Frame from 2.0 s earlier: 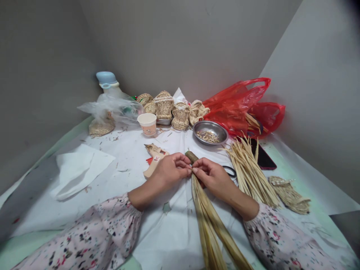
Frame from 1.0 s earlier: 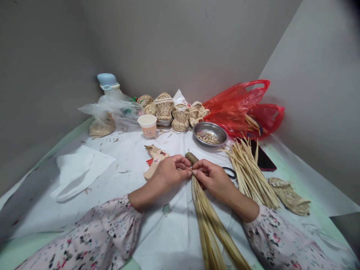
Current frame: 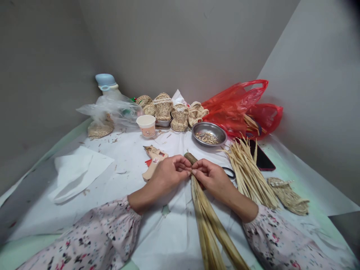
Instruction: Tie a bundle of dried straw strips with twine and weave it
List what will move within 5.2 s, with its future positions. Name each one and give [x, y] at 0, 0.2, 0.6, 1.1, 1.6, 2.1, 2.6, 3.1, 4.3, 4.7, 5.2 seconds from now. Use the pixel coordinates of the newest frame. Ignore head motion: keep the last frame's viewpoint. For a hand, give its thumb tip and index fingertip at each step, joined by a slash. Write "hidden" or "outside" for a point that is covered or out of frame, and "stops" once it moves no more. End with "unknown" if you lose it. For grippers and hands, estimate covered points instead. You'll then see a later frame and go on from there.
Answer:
bundle of dried straw strips: [206, 221] [206, 221] [207, 221] [207, 222] [206, 222] [205, 222] [203, 222] [200, 223] [199, 221] stops
right hand: [192, 171]/[192, 172] [193, 171]/[192, 172] [193, 172]/[192, 172] [193, 172]/[191, 171] [192, 177]/[190, 171] [190, 181]/[192, 176] [194, 177]/[191, 177] [194, 177]/[192, 176] [196, 176]/[195, 176] [198, 173]/[197, 173] [198, 169]/[195, 166]

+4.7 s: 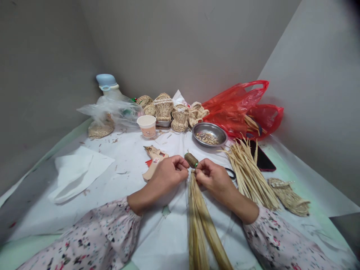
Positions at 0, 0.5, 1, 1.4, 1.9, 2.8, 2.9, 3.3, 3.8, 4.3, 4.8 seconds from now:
bundle of dried straw strips: [199, 221] [198, 221] [199, 221] [199, 218] [193, 200] [201, 194] [210, 195] [206, 199] [209, 202] stops
left hand: [185, 174]/[188, 170] [185, 174]/[188, 169] [186, 172]/[188, 167] [187, 166]/[187, 162] [203, 172]/[203, 167] [198, 163]/[201, 173] [198, 163]/[198, 172] [200, 168]/[196, 174] [203, 177]/[195, 170] [197, 170]/[194, 172] [202, 178]/[195, 171]
right hand: [198, 173]/[198, 174] [198, 170]/[196, 167] [199, 168]/[199, 174] [197, 166]/[197, 171] [205, 155]/[208, 151] [205, 158]/[204, 163] [207, 157]/[205, 162] [199, 164]/[198, 167] [198, 170]/[197, 169] [199, 171]/[198, 170] [200, 172]/[199, 171]

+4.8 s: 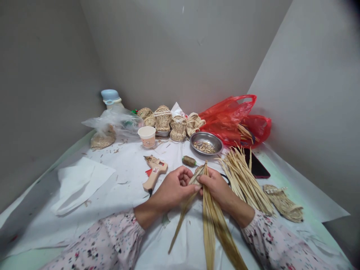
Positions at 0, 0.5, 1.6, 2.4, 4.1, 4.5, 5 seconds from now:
bundle of dried straw strips: [208, 211] [210, 213] [207, 215] [208, 215] [228, 209] [238, 210] [240, 211]
left hand: [200, 186]/[193, 179] [194, 180]/[191, 184] [191, 181]/[192, 184] [195, 178]/[194, 183] [199, 183]/[196, 186] [194, 178]/[192, 182] [182, 163]/[186, 174]

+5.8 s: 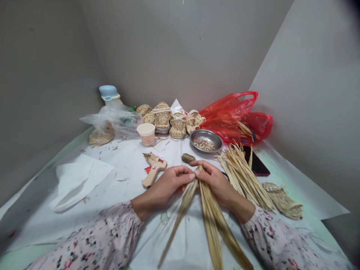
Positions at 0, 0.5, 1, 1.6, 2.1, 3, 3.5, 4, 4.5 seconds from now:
bundle of dried straw strips: [209, 214] [215, 216] [215, 216] [211, 196] [209, 200] [210, 202] [217, 196] [223, 192] [234, 190]
left hand: [196, 177]/[195, 179] [202, 187]/[195, 179] [194, 171]/[193, 179] [197, 161]/[194, 166] [194, 165]/[191, 172] [190, 163]/[191, 172] [197, 169]/[196, 177] [197, 170]/[197, 177] [186, 158]/[193, 173]
right hand: [195, 172]/[191, 166] [198, 178]/[192, 168] [199, 179]/[192, 167] [198, 161]/[193, 151] [195, 170]/[190, 162] [194, 169]/[190, 162] [206, 153]/[205, 157] unknown

